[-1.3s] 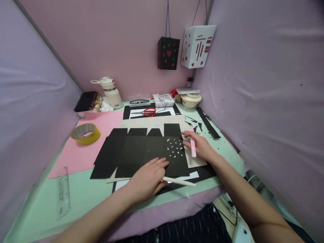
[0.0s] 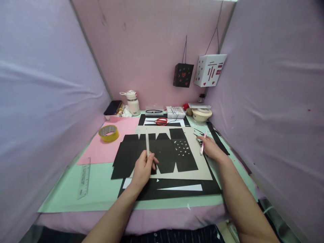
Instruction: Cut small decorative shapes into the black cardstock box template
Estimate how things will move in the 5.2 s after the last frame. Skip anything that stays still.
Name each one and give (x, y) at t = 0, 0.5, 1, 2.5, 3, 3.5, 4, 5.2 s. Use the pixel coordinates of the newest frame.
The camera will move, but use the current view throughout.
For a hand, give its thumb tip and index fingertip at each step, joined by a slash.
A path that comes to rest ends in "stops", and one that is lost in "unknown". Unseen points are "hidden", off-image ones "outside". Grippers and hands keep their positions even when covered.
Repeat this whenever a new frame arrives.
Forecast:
pink craft knife: (202, 145) (199, 144) (193, 141) hidden hidden hidden hidden hidden
white pen: (148, 146) (154, 148) (184, 144) (203, 132) (201, 134) (192, 135) (194, 136) (209, 130)
left hand: (153, 153)/(155, 158) (157, 156)/(157, 163) (166, 184)/(166, 171) (171, 165)/(163, 147) (172, 162)/(169, 162) (170, 167)/(173, 165) (170, 168)/(173, 166) unknown
right hand: (203, 145)/(197, 137) (188, 144)/(185, 131) (171, 143)/(170, 145) (189, 126)/(189, 129) (186, 128)/(187, 129) (186, 129)/(185, 129) (187, 129)/(185, 129) (192, 126)/(191, 126)

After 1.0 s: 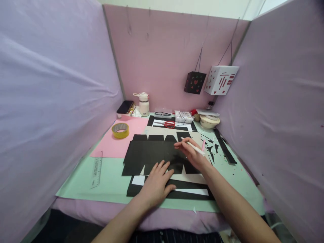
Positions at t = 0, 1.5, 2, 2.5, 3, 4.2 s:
white pen: (194, 147) (213, 138) (210, 139) (201, 140) (203, 141) (219, 137)
left hand: (174, 184)/(174, 171) (179, 166)/(172, 149) (181, 163)/(177, 163) (179, 168)/(181, 167) (179, 169)/(181, 168) unknown
right hand: (182, 145)/(180, 146) (200, 130)/(199, 134) (196, 132)/(197, 134) (196, 134)/(194, 134) (197, 133)/(194, 133) (202, 131)/(201, 131)

